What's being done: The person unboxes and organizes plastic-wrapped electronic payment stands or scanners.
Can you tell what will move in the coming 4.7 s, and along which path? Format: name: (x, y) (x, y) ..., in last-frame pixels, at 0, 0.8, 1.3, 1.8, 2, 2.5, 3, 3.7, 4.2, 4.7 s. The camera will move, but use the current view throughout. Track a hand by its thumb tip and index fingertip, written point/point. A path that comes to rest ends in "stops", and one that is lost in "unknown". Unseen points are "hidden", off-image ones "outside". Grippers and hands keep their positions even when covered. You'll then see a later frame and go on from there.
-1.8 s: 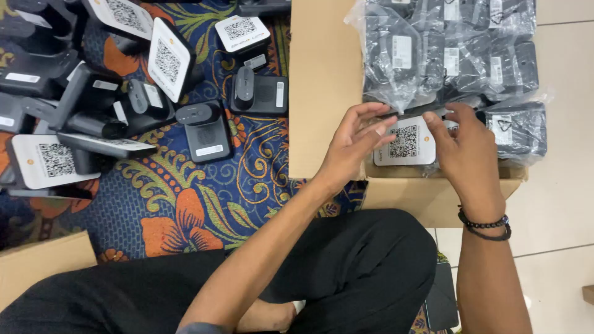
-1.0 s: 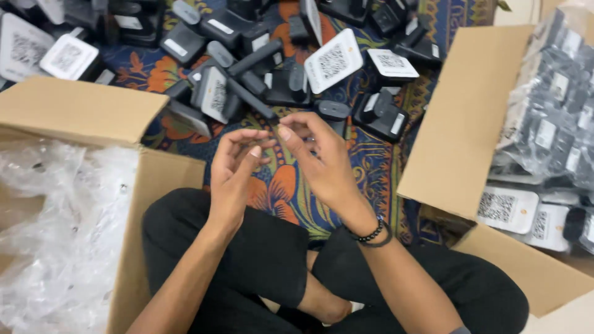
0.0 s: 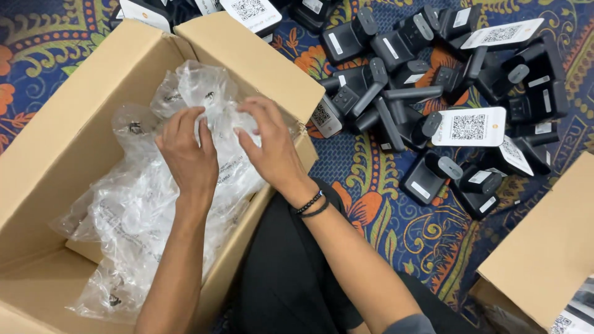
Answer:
black QR payment stand: (430, 178) (430, 178) (430, 178) (430, 178) (430, 178) (430, 178) (430, 178) (445, 163) (491, 160) (549, 227)
clear plastic bag: (223, 121) (478, 159) (468, 186) (459, 175) (452, 168) (446, 174) (419, 171) (418, 173) (444, 178) (455, 175)
left hand: (204, 121)/(202, 111) (487, 158)/(484, 116) (464, 182)/(462, 172) (475, 176)/(476, 171) (477, 203)/(484, 197) (450, 178)/(450, 172) (434, 175)/(436, 167) (412, 197)/(411, 193) (428, 180)/(422, 174) (451, 183)/(450, 174)
right hand: (238, 132)/(239, 108) (492, 184)/(515, 180) (486, 199)/(496, 192) (472, 220)/(471, 199) (448, 207)/(450, 195) (463, 208)/(454, 199) (435, 183)/(439, 182) (445, 166)/(467, 157) (501, 167)/(530, 156) (554, 215)/(539, 189)

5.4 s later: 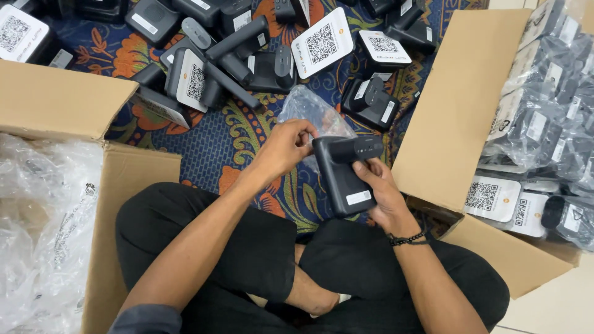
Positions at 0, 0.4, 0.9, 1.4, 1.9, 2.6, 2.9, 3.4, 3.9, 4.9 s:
black QR payment stand: (345, 173) (350, 163) (348, 167) (353, 166) (346, 158) (351, 119) (361, 117) (352, 118) (360, 114) (331, 149)
clear plastic bag: (314, 116) (322, 110) (320, 105) (328, 109) (302, 104) (343, 83) (366, 86) (360, 87) (351, 113) (334, 142)
left hand: (311, 149)/(313, 137) (316, 127)/(315, 126) (332, 139)/(328, 135) (336, 156)/(331, 150) (333, 147)/(328, 141) (337, 147)/(331, 125) (310, 125)/(304, 109) (300, 123)/(295, 94) (326, 159)/(320, 151) (305, 132)/(314, 132)
right hand: (353, 166)/(348, 154) (352, 160)/(351, 143) (341, 161)/(359, 127) (344, 159)/(355, 131) (341, 157)/(357, 151) (369, 150)/(378, 128) (372, 148)/(368, 132) (361, 153)/(356, 134) (365, 147)/(365, 143) (377, 147)/(386, 139)

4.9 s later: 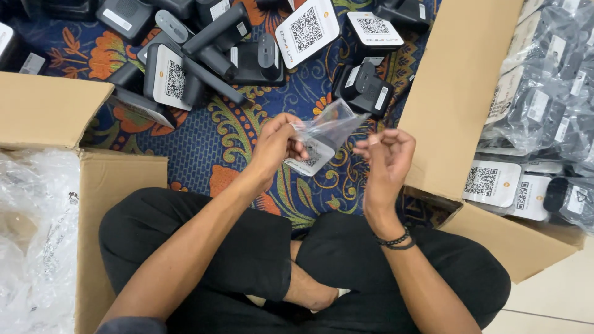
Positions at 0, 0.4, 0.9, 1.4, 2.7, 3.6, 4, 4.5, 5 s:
black QR payment stand: (314, 150) (312, 148) (308, 158) (301, 160) (301, 169) (306, 177) (303, 182) (292, 190) (300, 176)
clear plastic bag: (323, 137) (320, 127) (310, 151) (302, 156) (302, 163) (308, 171) (305, 178) (292, 189) (303, 174)
left hand: (292, 128)/(302, 128) (298, 128)/(289, 98) (304, 137)/(302, 138) (298, 140)/(294, 134) (301, 143)/(303, 134) (309, 174)/(308, 144) (306, 165)/(300, 154) (291, 171)/(295, 173) (291, 181)/(303, 159)
right hand: (368, 142)/(377, 133) (309, 152)/(330, 124) (315, 144)/(330, 122) (313, 149)/(318, 137) (312, 153)/(311, 144) (347, 123)/(345, 122) (332, 131)/(331, 125) (307, 150)/(310, 147) (345, 126)/(343, 125)

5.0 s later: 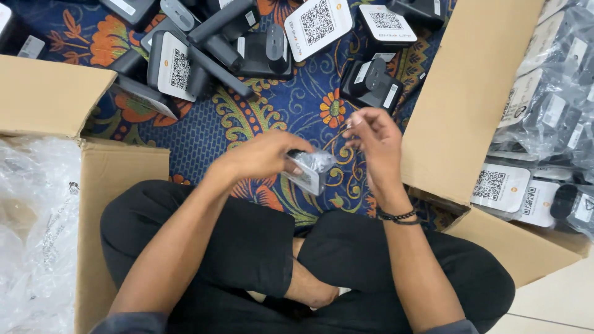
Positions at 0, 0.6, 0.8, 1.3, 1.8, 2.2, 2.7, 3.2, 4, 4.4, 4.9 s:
black QR payment stand: (307, 170) (292, 187) (266, 182) (255, 185) (246, 178) (240, 180) (240, 166) (285, 137) (352, 146) (444, 175) (560, 209)
clear plastic bag: (310, 168) (291, 184) (265, 182) (251, 184) (242, 178) (235, 179) (237, 166) (290, 133) (354, 149) (444, 178) (560, 213)
left hand: (297, 174)/(311, 152) (311, 160)/(321, 148) (296, 149)/(312, 148) (295, 117)/(301, 156) (289, 104)/(293, 147) (285, 98)/(282, 147) (266, 79)/(272, 131) (239, 71)/(255, 111) (340, 147)/(336, 120) (425, 162)/(430, 160) (591, 217)/(551, 199)
right hand: (355, 120)/(353, 118) (337, 155)/(339, 150) (340, 153)/(342, 148) (287, 179)/(289, 171) (279, 194)/(277, 186) (277, 220)/(267, 178) (320, 183)/(337, 146) (273, 193)/(321, 140) (371, 128)/(367, 116) (469, 194)/(476, 160) (564, 226)/(551, 201)

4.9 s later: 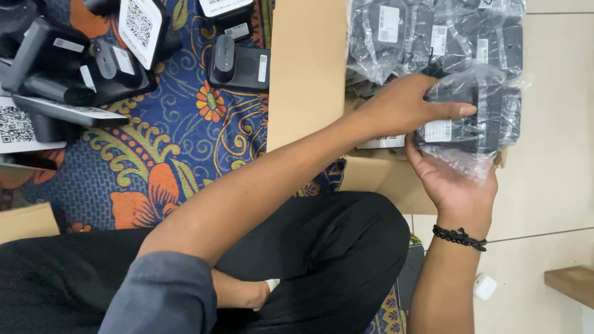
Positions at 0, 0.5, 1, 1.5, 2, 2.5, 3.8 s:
black QR payment stand: (461, 116) (465, 93) (458, 91) (449, 93) (433, 86) (445, 93) (445, 93)
clear plastic bag: (463, 121) (467, 92) (461, 88) (452, 91) (435, 84) (446, 93) (446, 93)
left hand: (474, 115)/(448, 108) (474, 81)/(434, 90) (446, 70)/(404, 79) (436, 116)/(413, 101) (392, 148)/(387, 139) (289, 125)/(297, 106) (3, 274)/outside
right hand: (477, 132)/(453, 110) (490, 136)/(468, 120) (429, 111)/(459, 72) (421, 103)/(464, 68) (406, 106)/(445, 74) (414, 76)/(437, 49) outside

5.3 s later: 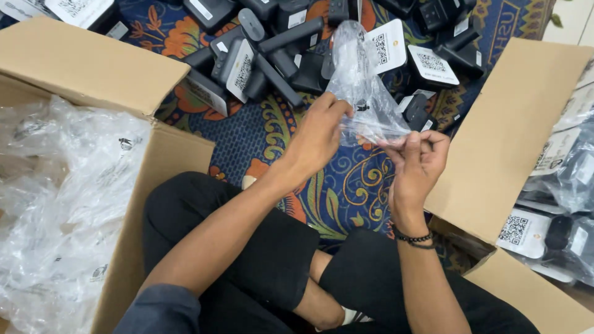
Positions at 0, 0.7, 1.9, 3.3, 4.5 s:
black QR payment stand: (417, 114) (417, 114) (396, 115) (373, 174) (403, 180)
clear plastic bag: (364, 93) (335, 102) (349, 118) (331, 122) (351, 177)
left hand: (337, 127)/(348, 113) (359, 129)/(358, 119) (346, 126)/(341, 119) (354, 122)/(357, 123) (377, 195)/(390, 160)
right hand: (414, 132)/(417, 134) (358, 151)/(354, 130) (390, 112)/(412, 112) (403, 175)/(392, 159) (434, 183)/(416, 162)

